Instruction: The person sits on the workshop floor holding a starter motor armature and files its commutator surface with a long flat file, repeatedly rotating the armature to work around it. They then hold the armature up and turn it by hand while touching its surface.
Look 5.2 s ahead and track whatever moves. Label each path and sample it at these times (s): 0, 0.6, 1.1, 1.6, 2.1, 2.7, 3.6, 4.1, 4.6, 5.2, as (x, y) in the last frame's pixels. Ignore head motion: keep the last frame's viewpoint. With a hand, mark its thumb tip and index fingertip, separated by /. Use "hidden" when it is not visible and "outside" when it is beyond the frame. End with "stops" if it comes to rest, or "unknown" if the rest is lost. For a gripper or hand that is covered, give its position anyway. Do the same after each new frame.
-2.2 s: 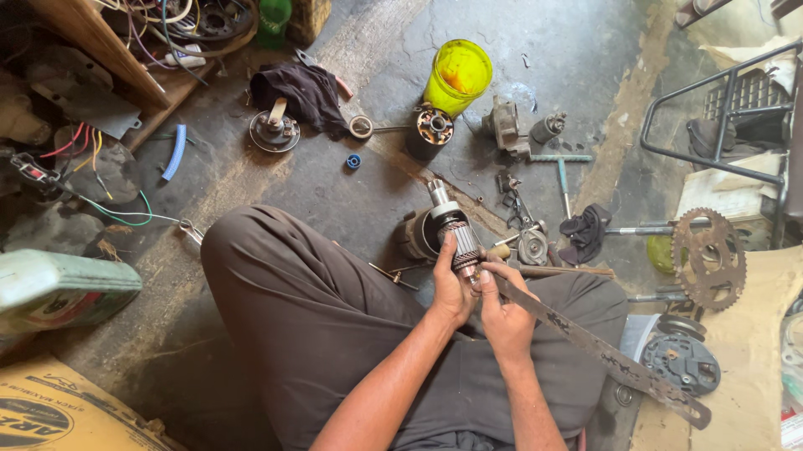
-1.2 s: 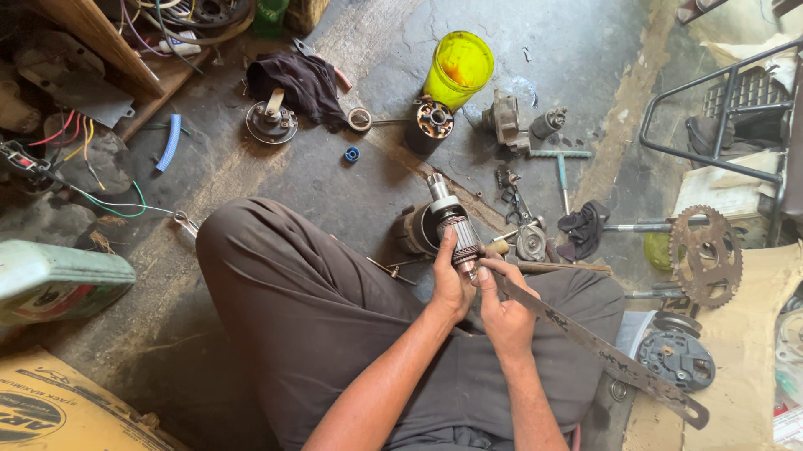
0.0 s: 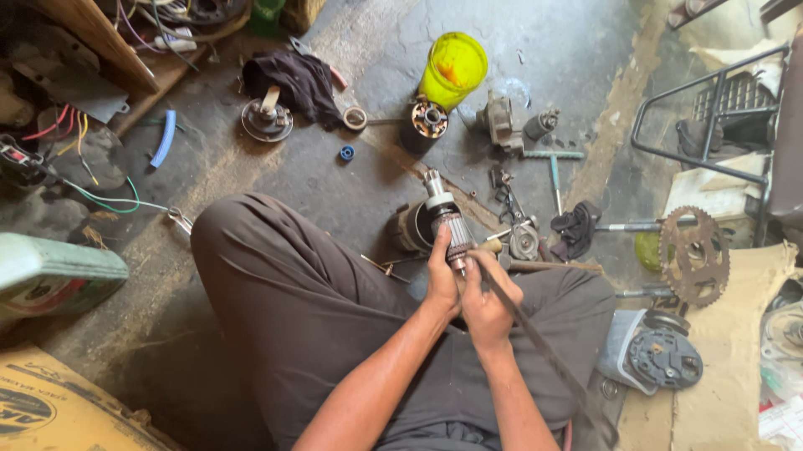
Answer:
long flat metal file blade: (545, 347) (536, 352) (551, 330) (537, 350) (612, 319) (592, 320) (569, 313) (578, 315) (571, 324) (589, 326)
right hand: (472, 262)/(473, 253) (471, 261)/(474, 253) (470, 259)/(472, 250) (470, 260)/(470, 253) (493, 265)/(491, 258) (478, 262)/(479, 252) (475, 256)/(476, 247) (474, 257)/(474, 251) (471, 264)/(471, 256) (475, 260)/(476, 252)

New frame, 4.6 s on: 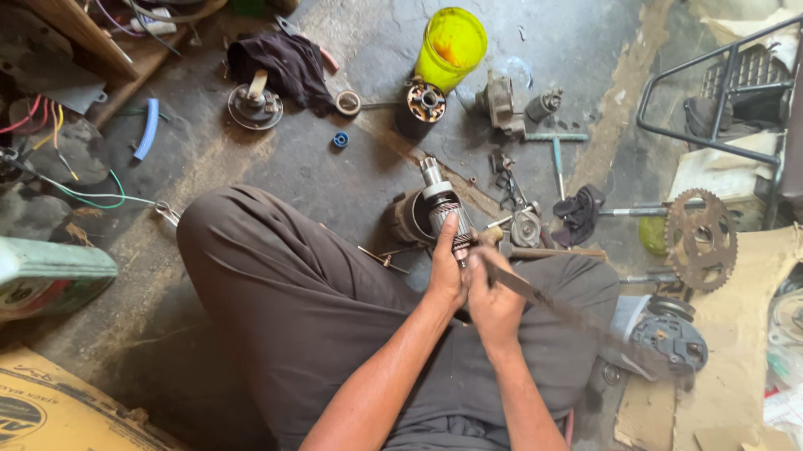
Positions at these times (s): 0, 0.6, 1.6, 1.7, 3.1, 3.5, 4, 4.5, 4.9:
long flat metal file blade: (577, 319) (595, 321) (567, 313) (581, 315) (599, 317) (581, 302) (584, 323) (593, 333) (592, 321)

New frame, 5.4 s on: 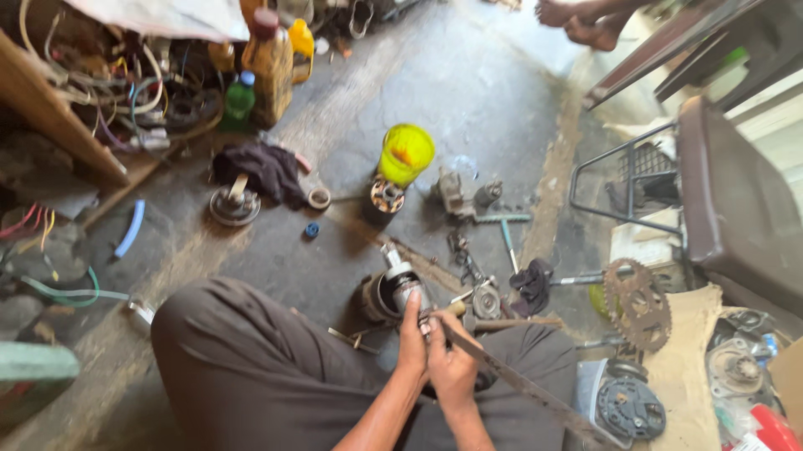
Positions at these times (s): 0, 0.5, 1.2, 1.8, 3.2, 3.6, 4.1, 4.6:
long flat metal file blade: (527, 385) (511, 359) (510, 413) (520, 383) (511, 427) (517, 429) (524, 431) (531, 434)
left hand: (411, 295)/(432, 309) (403, 284)/(428, 294) (410, 301)/(432, 314) (426, 303)/(437, 313) (426, 306)/(436, 319) (421, 298)/(433, 311) (427, 304)/(436, 309) (436, 308)/(447, 319)
right hand: (435, 324)/(435, 317) (433, 323)/(433, 313) (523, 399)/(538, 342) (504, 375)/(508, 349) (447, 356)/(443, 332) (445, 349)/(437, 325) (479, 363)/(487, 331) (466, 359)/(466, 329)

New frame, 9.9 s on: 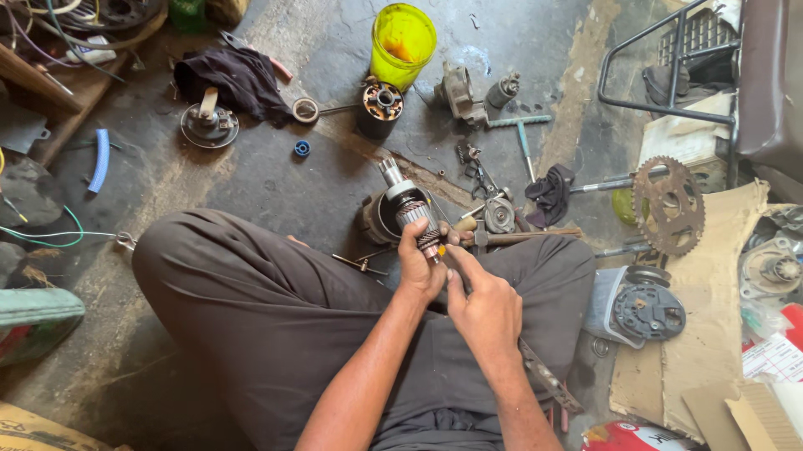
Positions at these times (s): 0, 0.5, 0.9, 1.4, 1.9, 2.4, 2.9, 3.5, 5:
starter motor armature: (410, 208) (412, 208) (413, 209) (415, 210) (412, 210) (410, 208) (411, 209) (411, 207) (426, 198)
long flat metal file blade: (517, 338) (522, 331) (516, 332) (504, 309) (553, 305) (550, 296) (558, 268) (560, 276) (516, 218)
left hand: (422, 221)/(442, 232) (425, 221)/(444, 233) (425, 222)/(442, 235) (420, 224)/(444, 237) (417, 223)/(444, 230) (427, 219)/(441, 229) (427, 218)/(438, 226) (428, 216)/(443, 229) (409, 206)/(439, 214)
right hand: (452, 274)/(452, 245) (452, 269)/(447, 245) (449, 269)/(445, 247) (470, 267)/(475, 238) (459, 271)/(464, 249) (456, 266)/(459, 244) (454, 254)/(447, 238) (456, 257)/(453, 242) (431, 212)/(434, 227)

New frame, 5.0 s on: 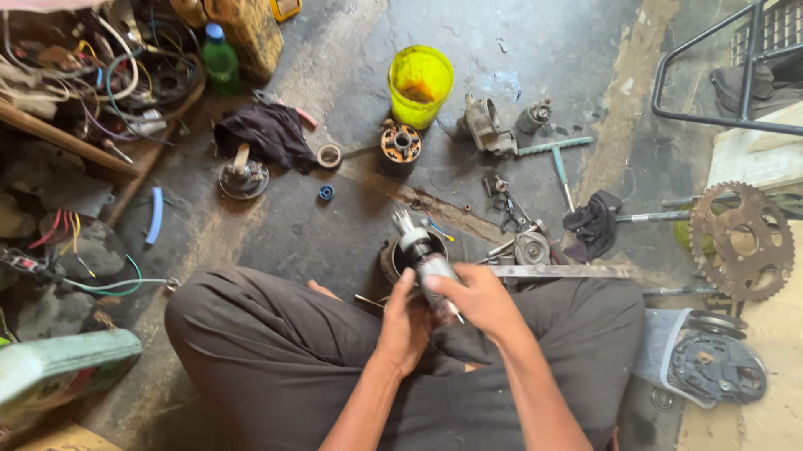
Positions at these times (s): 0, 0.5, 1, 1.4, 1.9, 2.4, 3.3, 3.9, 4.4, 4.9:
starter motor armature: (428, 261) (541, 388) (401, 291) (318, 275) (340, 279) (364, 289) (376, 288) (374, 287) (371, 292) (371, 294)
small piece of sandpaper: hidden hidden hidden hidden hidden hidden (396, 350) (397, 332) (414, 322) (412, 328)
left hand: (409, 271)/(444, 275) (529, 340)/(538, 333) (383, 252)/(394, 283) (303, 241)/(317, 254) (342, 248)/(350, 259) (367, 255)/(376, 265) (370, 255)/(381, 269) (365, 253)/(374, 264) (367, 258)/(374, 272) (363, 260)/(372, 274)
right hand: (430, 279)/(439, 289) (597, 391)/(586, 350) (517, 385)/(553, 331) (519, 313)/(536, 297) (458, 268)/(458, 258) outside/(449, 436) (411, 360)/(406, 346) (391, 341)/(395, 328) (416, 313)/(422, 321) (405, 324)/(403, 324)

